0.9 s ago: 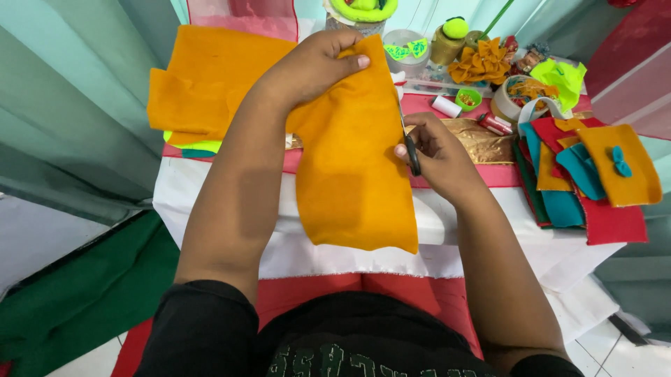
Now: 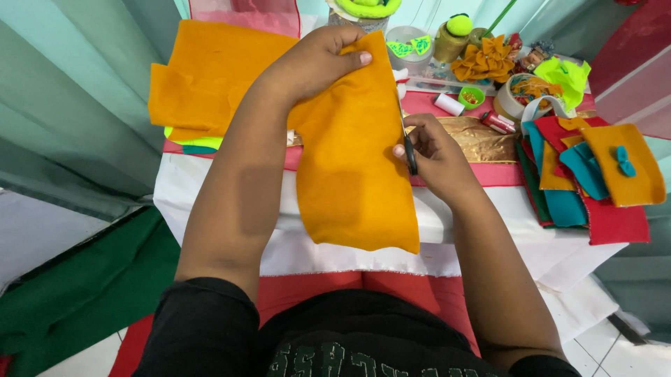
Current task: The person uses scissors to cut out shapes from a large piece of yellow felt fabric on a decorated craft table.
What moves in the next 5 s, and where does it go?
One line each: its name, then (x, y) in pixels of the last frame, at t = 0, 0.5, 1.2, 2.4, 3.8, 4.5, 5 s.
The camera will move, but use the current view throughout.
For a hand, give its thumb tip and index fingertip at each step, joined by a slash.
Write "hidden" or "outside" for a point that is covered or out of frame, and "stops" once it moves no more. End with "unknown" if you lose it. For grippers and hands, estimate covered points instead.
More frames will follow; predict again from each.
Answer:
black-handled scissors: (406, 135) (406, 136) (406, 128) (416, 127) (403, 121) (403, 104) (400, 104)
left hand: (368, 56)/(366, 65) (368, 55)/(368, 62) (372, 60)/(374, 67) (372, 58)/(360, 71) (376, 62)/(347, 69) (379, 66)/(369, 85) (378, 67)/(372, 85)
right hand: (397, 149)/(401, 126) (396, 150)/(401, 128) (397, 138)/(399, 117) (406, 136)/(410, 114) (393, 133)/(397, 114) (390, 114)/(394, 99) (388, 115)/(391, 98)

